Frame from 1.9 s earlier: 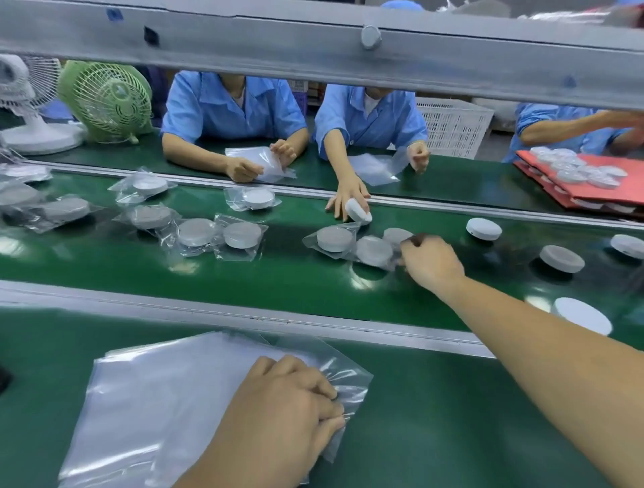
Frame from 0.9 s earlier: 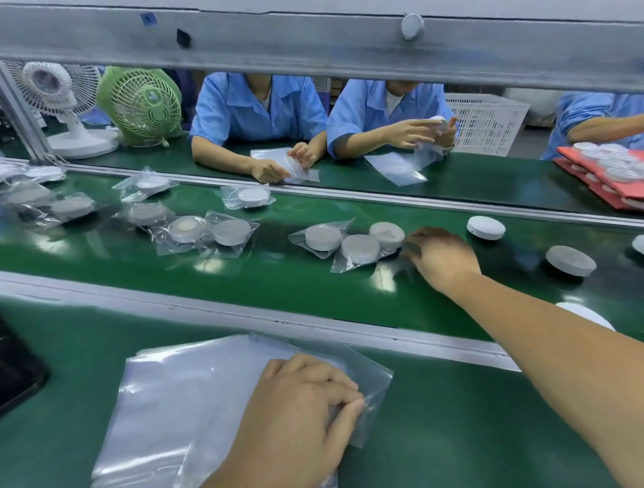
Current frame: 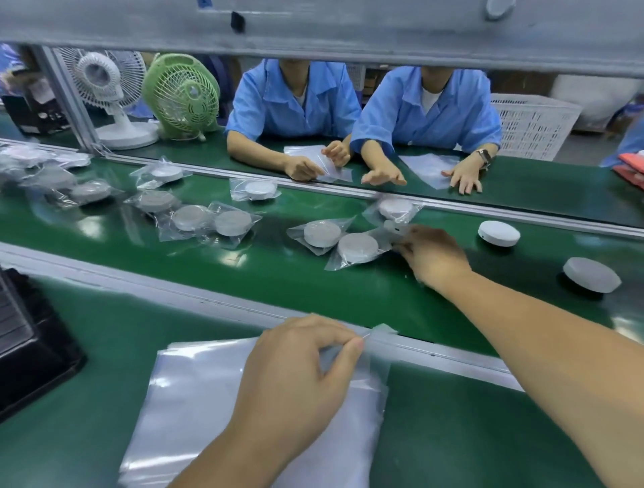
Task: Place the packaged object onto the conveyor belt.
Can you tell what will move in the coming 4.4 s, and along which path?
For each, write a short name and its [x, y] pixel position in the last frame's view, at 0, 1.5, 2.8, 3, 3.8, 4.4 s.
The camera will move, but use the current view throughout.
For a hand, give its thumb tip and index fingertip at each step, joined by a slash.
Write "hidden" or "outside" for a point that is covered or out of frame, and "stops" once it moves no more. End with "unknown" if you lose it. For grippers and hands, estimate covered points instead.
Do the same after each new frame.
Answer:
white round disc: [392, 231] [392, 247] stops
white round disc: hidden [528, 331] [448, 264] [417, 263] stops
white round disc: [591, 275] [591, 275] [459, 248] [451, 246] [451, 466] [478, 253]
left hand: [360, 338]/[365, 339] [391, 411]/[390, 418] [395, 431]/[383, 417] [389, 415]/[384, 415] [435, 440]/[418, 361] [396, 450]/[387, 452]
right hand: [398, 244]/[401, 240] [490, 308]/[506, 325] [443, 240]/[441, 260] [444, 261]/[448, 258] [422, 408]/[423, 379] [462, 263]/[447, 265]

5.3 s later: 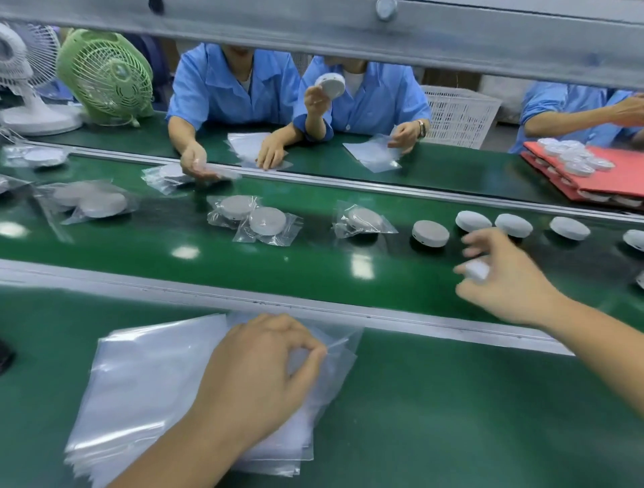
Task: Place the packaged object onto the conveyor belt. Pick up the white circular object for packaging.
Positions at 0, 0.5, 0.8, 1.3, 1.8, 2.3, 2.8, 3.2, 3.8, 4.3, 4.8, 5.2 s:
white round disc: [477, 270] [396, 362] [369, 370] [356, 324] [393, 236] [316, 225] [179, 205] stops
white round disc: [431, 233] [431, 233] [431, 233] [431, 233] [431, 233] [340, 216] [335, 331] [338, 342] [411, 228] stops
white round disc: hidden [539, 256] [539, 256] [539, 256] [539, 256] [539, 256] [539, 256] [539, 256] [496, 294] [411, 368] [392, 325] [430, 222]
left hand: [323, 349]/[321, 356] [321, 342]/[321, 356] [341, 345]/[349, 338] [337, 341]/[326, 293] [332, 379]/[334, 345] [324, 360]/[329, 357] [308, 313]/[314, 316] [325, 322]/[321, 298] [343, 398]/[338, 396] [337, 340]/[340, 336] [322, 336]/[315, 310] [332, 413]/[333, 404]
right hand: [458, 286]/[459, 244] [390, 358]/[382, 341] [352, 374]/[367, 351] [359, 337]/[354, 304] [402, 223]/[400, 225] [361, 233]/[353, 224] [360, 332]/[346, 331] [341, 335]/[342, 320] [464, 265]/[483, 249] [392, 360]/[381, 352] [352, 303]/[358, 296] [409, 246]/[406, 242]

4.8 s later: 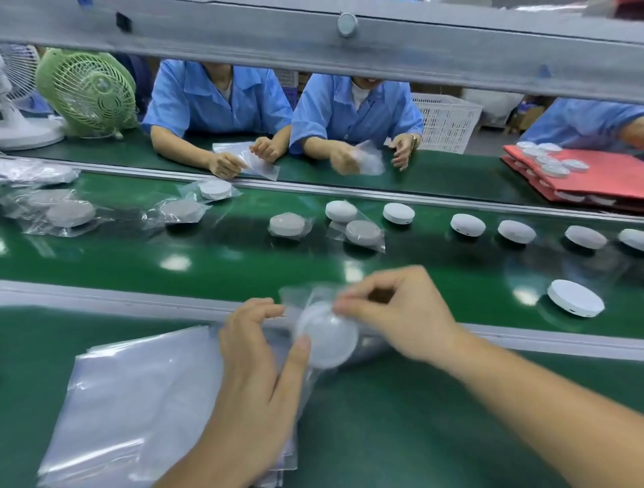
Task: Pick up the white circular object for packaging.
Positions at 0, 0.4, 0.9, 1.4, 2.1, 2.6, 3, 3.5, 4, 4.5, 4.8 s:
white round disc: [327, 335] [400, 228] [374, 236] stops
white round disc: [576, 298] [576, 298] [513, 286] [328, 368] [389, 238] [295, 236] stops
white round disc: hidden hidden hidden hidden hidden [622, 301] [533, 320] [319, 363] [346, 323] [381, 237] [381, 237]
white round disc: hidden hidden hidden [585, 280] [585, 280] [585, 280] [585, 280] [585, 280] [585, 280] [514, 263] [500, 259]
left hand: [300, 345]/[294, 319] [316, 422]/[316, 413] [316, 408]/[313, 405] [333, 381]/[340, 348] [318, 385]/[322, 369] [314, 369]/[317, 369] [310, 358]/[314, 361] [331, 398]/[340, 345] [315, 358]/[303, 325] [314, 395]/[315, 400] [313, 377]/[315, 381]
right hand: [332, 310]/[337, 303] [392, 251]/[390, 247] [501, 287]/[508, 268] [330, 381]/[349, 357] [407, 240]/[401, 232] [551, 299]/[556, 289] [586, 291]/[588, 281] [334, 373]/[335, 347] [350, 276]/[352, 275] [441, 231]/[442, 236] [500, 267]/[512, 275]

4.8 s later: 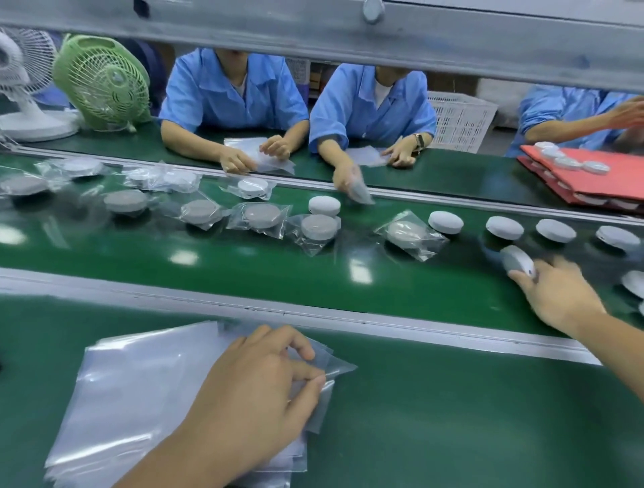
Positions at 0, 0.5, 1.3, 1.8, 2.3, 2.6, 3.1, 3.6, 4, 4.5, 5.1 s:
white round disc: [517, 262] [375, 390] [386, 415] [359, 418] [332, 393] [389, 229] [209, 226] stops
white round disc: hidden outside outside outside outside outside [531, 295] [377, 392] [346, 385] [384, 233] [384, 233]
white round disc: hidden [584, 288] [584, 288] [584, 288] [584, 288] [584, 288] [584, 288] [584, 288] [584, 288] [584, 288] [392, 369]
left hand: [324, 377]/[325, 381] [335, 392]/[342, 387] [325, 414]/[325, 418] [320, 352]/[331, 359] [318, 334]/[314, 314] [330, 412]/[334, 386] [336, 417]/[339, 409] [334, 365]/[341, 352] [333, 343]/[339, 321] [332, 393]/[333, 391] [332, 355]/[335, 362]
right hand: [516, 270]/[529, 279] [402, 372]/[377, 363] [405, 390]/[399, 382] [389, 384]/[375, 390] [324, 372]/[319, 344] [396, 243]/[382, 236] [509, 299]/[525, 277] [382, 382]/[374, 370] [338, 385]/[325, 339] [409, 248]/[417, 237] [412, 369]/[396, 354]

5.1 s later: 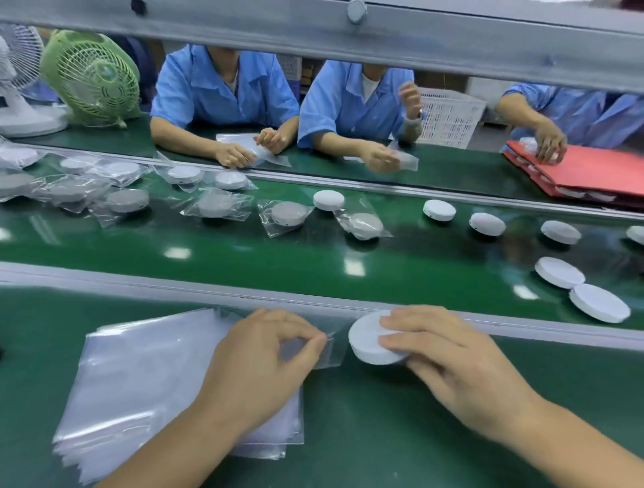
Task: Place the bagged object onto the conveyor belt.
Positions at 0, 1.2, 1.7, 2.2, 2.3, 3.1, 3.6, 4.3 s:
white round disc: [376, 337] [169, 207] stops
white round disc: [560, 272] [515, 260] [376, 337] [323, 354] [340, 334] [232, 210] stops
white round disc: [600, 303] [600, 303] [600, 303] [600, 303] [600, 303] [463, 284] [348, 372] [391, 231]
left hand: [324, 336]/[327, 343] [317, 356]/[320, 351] [311, 329]/[319, 332] [321, 325]/[332, 306] [313, 323]/[313, 290] [327, 367]/[335, 365] [358, 428]/[359, 345] [321, 391]/[323, 382]
right hand: [399, 347]/[384, 334] [508, 271]/[514, 259] [409, 334]/[394, 323] [338, 360]/[341, 326] [352, 301]/[358, 293] [460, 288]/[457, 276] [355, 382]/[362, 359] [394, 242]/[390, 237]

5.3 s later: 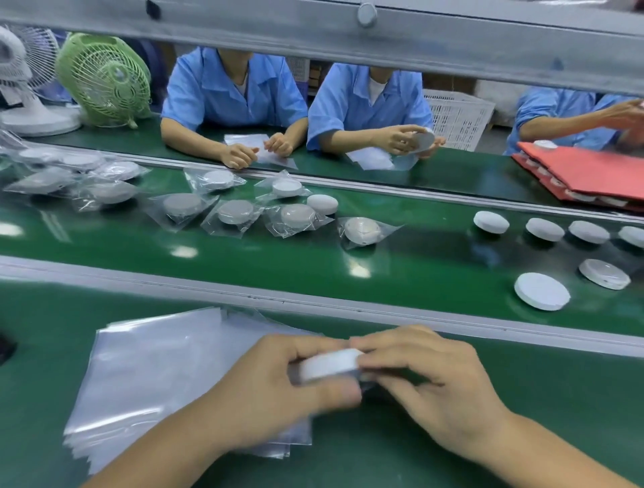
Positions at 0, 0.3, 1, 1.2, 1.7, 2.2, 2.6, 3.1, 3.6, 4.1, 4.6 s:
white round disc: [330, 365] [335, 348] [364, 233] stops
white round disc: [541, 291] [541, 291] [541, 291] [502, 282] [334, 340] [383, 238] [382, 250] [344, 239] [338, 199] stops
white round disc: [604, 274] [604, 274] [604, 274] [604, 274] [604, 274] [604, 274] [604, 274] [604, 274] [453, 311] [347, 337] [303, 331]
clear plastic bag: hidden hidden hidden hidden hidden hidden [319, 352] [317, 353] [308, 340] [305, 344] [325, 355]
left hand: [359, 382]/[365, 347] [346, 343]/[345, 313] [315, 378]/[312, 385] [321, 359]/[325, 365] [354, 368]/[354, 319] [328, 369]/[317, 361] [332, 409]/[330, 398] [338, 382]/[336, 381] [324, 358]/[324, 365] [312, 330]/[318, 333] [301, 309]/[302, 287]
right hand: [364, 364]/[356, 355] [335, 363]/[327, 339] [452, 273]/[475, 256] [499, 295]/[504, 282] [354, 356]/[361, 322] [395, 236]/[386, 232] [408, 253]/[402, 251] [341, 262]/[343, 247] [430, 252]/[452, 243] [369, 351]/[335, 333] [312, 325]/[316, 322]

